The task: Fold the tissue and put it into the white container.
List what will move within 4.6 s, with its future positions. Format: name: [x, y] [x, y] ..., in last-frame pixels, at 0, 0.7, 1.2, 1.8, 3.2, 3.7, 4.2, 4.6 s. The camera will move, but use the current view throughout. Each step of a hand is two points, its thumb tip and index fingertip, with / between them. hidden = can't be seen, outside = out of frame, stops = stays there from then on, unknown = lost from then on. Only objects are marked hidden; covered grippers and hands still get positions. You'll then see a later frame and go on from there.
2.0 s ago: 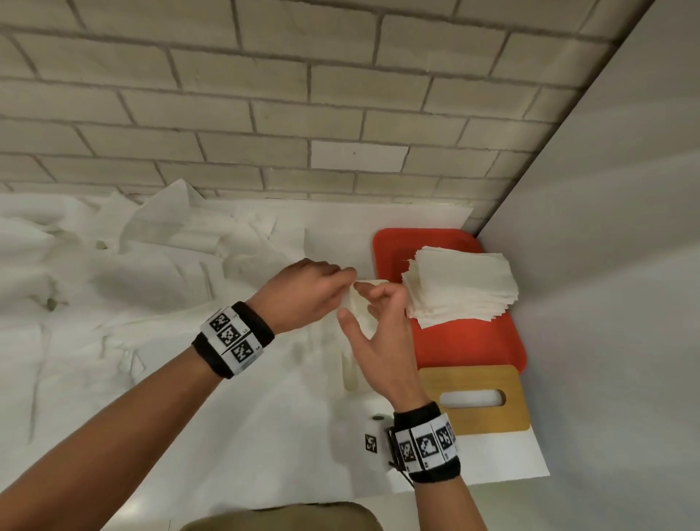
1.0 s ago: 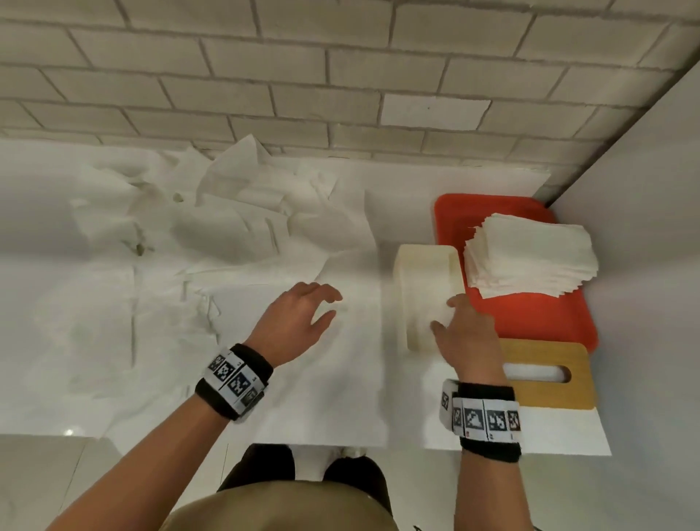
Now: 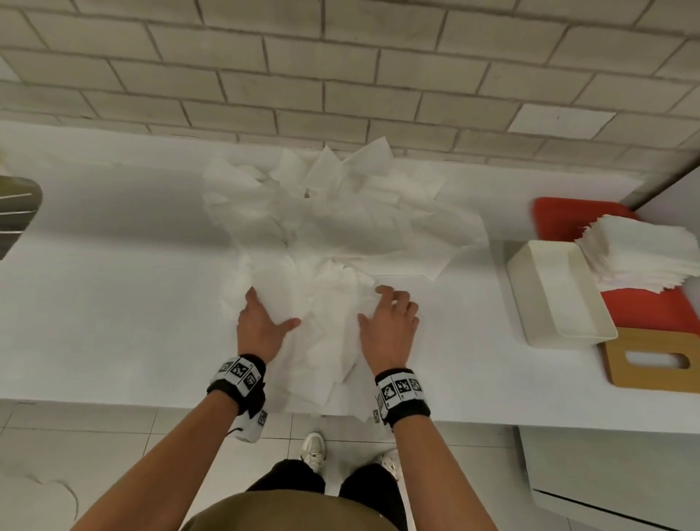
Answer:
white tissue sheet: [323, 345] [309, 353] [319, 324] [441, 327] [441, 335] [441, 335] hidden hidden
white tissue sheet: hidden hidden hidden hidden [302, 335] [348, 314] [404, 335] [429, 339]
left hand: [301, 320]/[254, 294] [298, 317]/[299, 311] [307, 313]/[313, 307] [359, 319]/[349, 300] [284, 320]/[297, 327] [307, 294]/[320, 314] [377, 292]/[408, 310] [410, 298]/[414, 286]
right hand: [359, 319]/[378, 297] [320, 319]/[327, 320] [333, 304]/[349, 299] [444, 329]/[459, 320] [315, 325]/[329, 325] [391, 303]/[397, 322] [435, 297]/[435, 299] [446, 341]/[469, 338]

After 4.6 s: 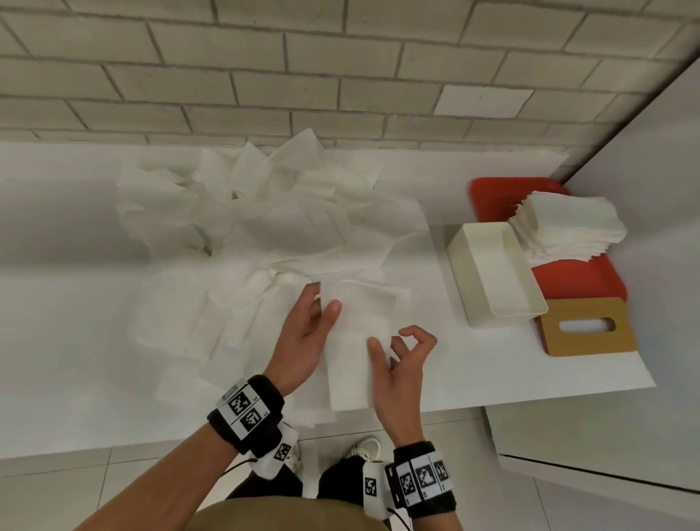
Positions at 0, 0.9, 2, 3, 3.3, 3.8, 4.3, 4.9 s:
white tissue sheet: [357, 342] [376, 329] [376, 329] hidden hidden hidden hidden hidden
white tissue sheet: hidden [283, 318] [318, 326] [381, 305] [391, 315] hidden hidden hidden
left hand: [334, 301]/[339, 287] [266, 378]/[266, 364] [242, 349]/[259, 335] [376, 312]/[382, 277] [373, 327]/[358, 311] [409, 309]/[396, 312] [382, 330]/[374, 320] [381, 323]/[371, 307]
right hand: [377, 340]/[399, 334] [281, 306]/[309, 316] [333, 302]/[336, 290] [402, 316]/[425, 308] [402, 338]/[411, 333] [427, 320]/[430, 324] [419, 341]/[422, 325] [390, 332]/[410, 334]

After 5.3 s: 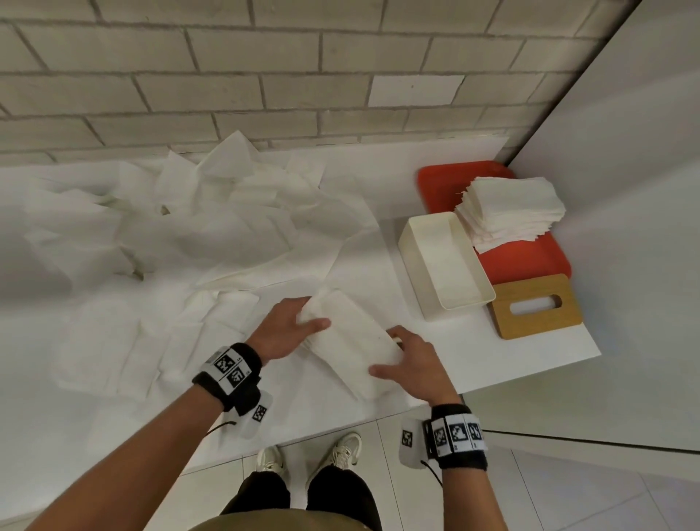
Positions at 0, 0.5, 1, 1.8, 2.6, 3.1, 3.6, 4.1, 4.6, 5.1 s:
stack of folded white tissues: [350, 342] [364, 310] [362, 319] [448, 257] [446, 272] stops
white tissue sheet: hidden hidden hidden hidden [247, 383] [226, 386] [226, 386] [226, 386] hidden hidden
white tissue sheet: hidden hidden hidden hidden hidden [183, 379] [205, 393] [226, 374] [224, 382] [232, 367]
left hand: [330, 321]/[330, 309] [335, 312]/[329, 298] [324, 324]/[338, 308] [320, 331]/[327, 325] [238, 398]/[195, 366] [196, 345]/[187, 353] [192, 335]/[208, 337] [210, 333]/[211, 331] [221, 333]/[226, 340] [240, 341]/[229, 322]
right hand: [368, 368]/[379, 342] [397, 330]/[410, 308] [391, 338]/[389, 322] [464, 280]/[462, 280] [289, 366]/[308, 356] [286, 337]/[298, 328] [225, 381]/[243, 363] [264, 340]/[285, 333] [242, 344]/[243, 337] [278, 325]/[281, 332]

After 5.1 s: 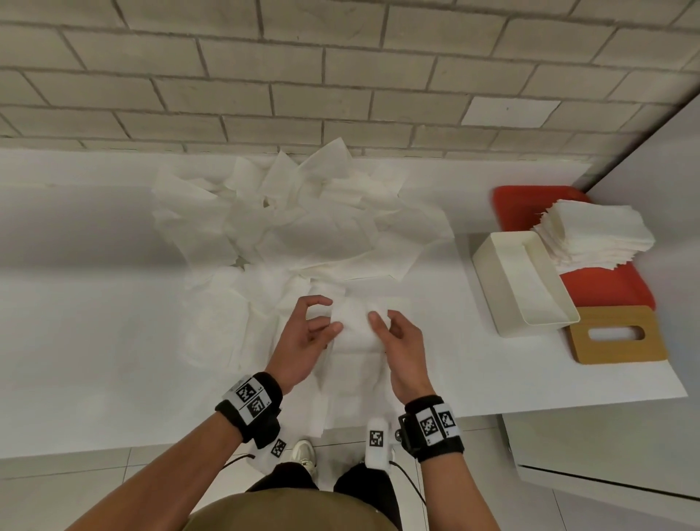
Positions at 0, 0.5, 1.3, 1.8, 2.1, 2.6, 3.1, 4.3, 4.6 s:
white tissue sheet: [353, 337] [376, 344] [381, 342] [399, 339] [399, 339] [399, 339] hidden hidden hidden
white tissue sheet: hidden hidden hidden [306, 401] [334, 357] [340, 359] [406, 319] hidden hidden
white tissue sheet: [217, 323] [217, 323] [217, 323] [217, 323] [217, 323] [217, 323] [217, 323] [363, 298] [387, 338]
left hand: [340, 321]/[330, 303] [343, 308]/[349, 307] [346, 291]/[349, 288] [306, 403]/[307, 383] [336, 334]/[324, 331] [315, 320]/[303, 318] [310, 336]/[314, 332] [308, 314]/[304, 313] [332, 351]/[308, 325]
right hand: [373, 312]/[374, 320] [407, 308]/[408, 309] [396, 335]/[412, 320] [400, 336]/[412, 326] [339, 357]/[349, 342] [363, 354]/[377, 361] [418, 343]/[416, 329] [386, 303]/[415, 278] [413, 343]/[418, 326]

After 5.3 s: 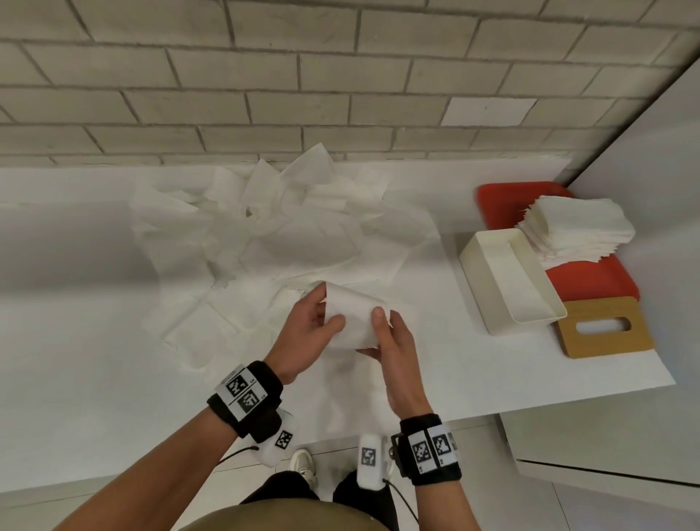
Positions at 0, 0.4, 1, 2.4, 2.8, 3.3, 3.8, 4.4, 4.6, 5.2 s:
white tissue sheet: [354, 317] [381, 331] hidden hidden hidden hidden hidden hidden hidden hidden
stack of folded white tissues: hidden hidden [381, 321] [510, 273] [518, 281] stops
white tissue sheet: hidden hidden hidden hidden hidden [229, 346] [308, 292] [340, 304] [347, 289] [376, 321]
left hand: [343, 318]/[350, 302] [369, 350]/[359, 336] [364, 320]/[360, 298] [505, 291]/[494, 273] [287, 300]/[297, 292] [215, 342]/[200, 331] [235, 331]/[240, 310] [342, 323]/[323, 294] [355, 310]/[356, 297] [311, 313]/[311, 302]
right hand: [379, 310]/[369, 314] [396, 344]/[404, 338] [388, 324]/[413, 324] [532, 296]/[535, 286] [397, 306]/[395, 305] [240, 360]/[272, 337] [343, 296]/[347, 290] [366, 315]/[383, 327] [373, 305]/[377, 315] [399, 328]/[401, 316]

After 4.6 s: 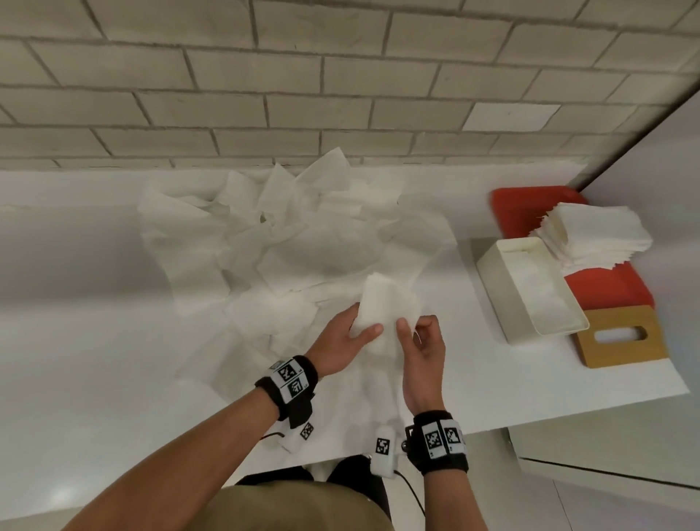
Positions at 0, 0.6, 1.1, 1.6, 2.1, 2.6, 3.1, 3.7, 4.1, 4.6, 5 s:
white tissue sheet: [386, 312] [408, 340] [381, 346] [381, 346] hidden hidden hidden hidden hidden hidden hidden
white tissue sheet: hidden hidden [279, 366] [239, 301] [274, 329] [323, 336] [391, 347] [395, 342] [395, 342] hidden hidden
white tissue sheet: hidden hidden hidden [295, 364] [386, 366] [384, 348] hidden hidden hidden hidden hidden
white tissue sheet: hidden hidden hidden hidden hidden hidden [273, 387] [288, 382] [342, 355] [395, 347] [399, 333]
left hand: [382, 325]/[381, 310] [338, 329]/[338, 318] [204, 387]/[245, 356] [229, 297]/[230, 301] [272, 307]/[276, 312] [310, 307]/[322, 305] [287, 360]/[293, 346] [299, 373]/[295, 364] [332, 341]/[332, 320] [372, 362]/[367, 371] [389, 362]/[367, 328]
right hand: [401, 321]/[405, 331] [423, 340]/[423, 328] [394, 335]/[405, 330] [306, 367]/[313, 358] [400, 331]/[427, 310] [415, 318]/[430, 312] [420, 334]/[419, 338] [296, 366]/[305, 358] [365, 341]/[360, 355] [426, 312]/[424, 330] [412, 321]/[421, 301]

